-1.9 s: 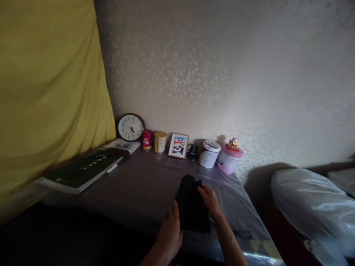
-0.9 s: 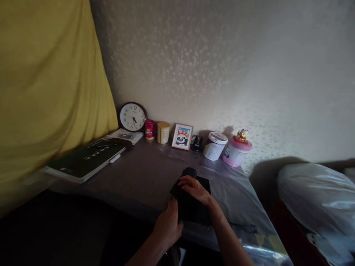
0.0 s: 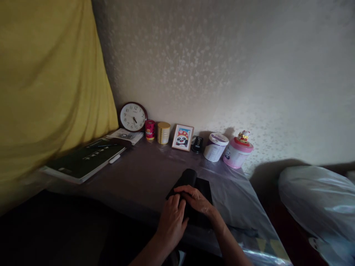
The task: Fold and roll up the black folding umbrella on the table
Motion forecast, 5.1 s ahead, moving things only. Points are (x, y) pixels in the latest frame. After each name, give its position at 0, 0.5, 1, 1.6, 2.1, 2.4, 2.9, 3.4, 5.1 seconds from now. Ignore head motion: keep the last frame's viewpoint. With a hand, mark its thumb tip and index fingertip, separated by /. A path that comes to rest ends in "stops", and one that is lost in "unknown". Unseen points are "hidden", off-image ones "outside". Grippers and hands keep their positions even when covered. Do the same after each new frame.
left hand: (183, 217)/(185, 202) (180, 218)/(184, 198) (180, 218)/(181, 195) (183, 217)/(180, 195) (175, 227)/(180, 195) (172, 227)/(180, 196) (176, 224)/(178, 196) (176, 224)/(180, 195) (180, 219)/(181, 195)
right hand: (182, 193)/(174, 191) (179, 182)/(175, 186) (190, 169)/(187, 171) (209, 190)/(207, 190) (198, 185)/(197, 188) (188, 181)/(190, 176) (183, 181)/(180, 186) (178, 187)/(176, 192) (210, 178)/(205, 183)

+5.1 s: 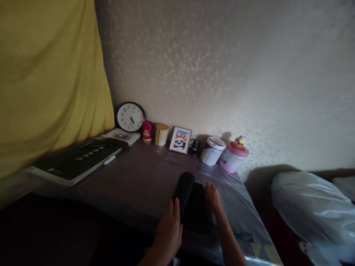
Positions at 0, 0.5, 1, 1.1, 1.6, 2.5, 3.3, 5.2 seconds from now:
black folding umbrella: (187, 202) (188, 203) (186, 203) (185, 203) (185, 204) (185, 203) (185, 202) (179, 209)
right hand: (207, 182)/(202, 187) (196, 194)/(195, 192) (185, 187)/(187, 182) (184, 187)/(186, 183) (177, 187)/(175, 186) (179, 188)/(174, 187) (195, 174)/(191, 174) (179, 191)/(190, 184)

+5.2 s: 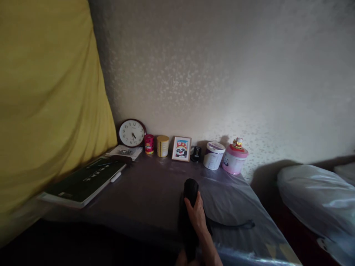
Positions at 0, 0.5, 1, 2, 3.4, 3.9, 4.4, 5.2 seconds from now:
black folding umbrella: (189, 217) (194, 219) (196, 214) (201, 223) (199, 225) (198, 225) (196, 220) (188, 215)
right hand: (187, 199)/(196, 191) (199, 202)/(200, 198) (202, 203)/(209, 194) unknown

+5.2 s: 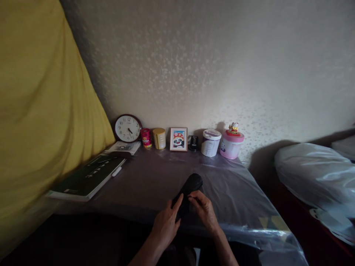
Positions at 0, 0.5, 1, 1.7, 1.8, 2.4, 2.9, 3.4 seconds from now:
black folding umbrella: (185, 198) (185, 198) (183, 200) (183, 200) (184, 199) (179, 196) (177, 193) (178, 185)
left hand: (176, 218)/(182, 195) (175, 220)/(183, 199) (172, 225)/(176, 200) (166, 225)/(177, 200) (166, 226)/(176, 201) (164, 209)/(160, 194) (151, 212)/(161, 187) (169, 210)/(168, 203)
right hand: (191, 198)/(189, 198) (183, 191)/(180, 194) (184, 181)/(183, 184) (185, 191)/(182, 189) (193, 192)/(189, 192) (213, 192)/(210, 190) (214, 193)/(210, 191) (217, 193)/(211, 190)

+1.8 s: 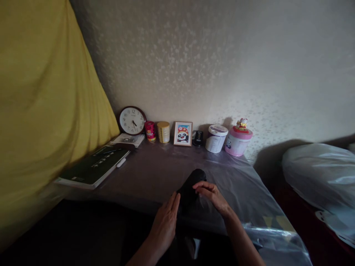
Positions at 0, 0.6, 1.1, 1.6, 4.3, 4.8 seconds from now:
black folding umbrella: (187, 194) (182, 191) (181, 187) (182, 179) (204, 188) (209, 194)
left hand: (169, 218)/(180, 195) (167, 202)/(163, 187) (154, 204)/(165, 181) (172, 203)/(171, 196) (189, 209)/(191, 187) (185, 211)/(190, 186)
right hand: (197, 187)/(193, 187) (218, 189)/(214, 186) (218, 189)/(214, 187) (221, 190)/(215, 187) unknown

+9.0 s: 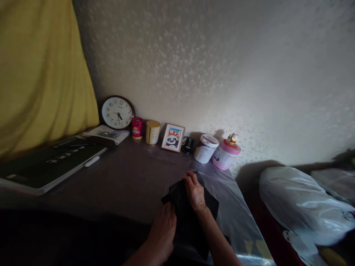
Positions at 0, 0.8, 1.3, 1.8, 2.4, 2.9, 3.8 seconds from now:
left hand: (175, 233)/(180, 204) (173, 223)/(184, 204) (165, 223)/(178, 203) (163, 225)/(178, 205) (166, 225)/(178, 203) (167, 225)/(178, 203) (169, 223)/(174, 205)
right hand: (188, 181)/(183, 178) (181, 181)/(179, 182) (184, 184)/(180, 187) unknown

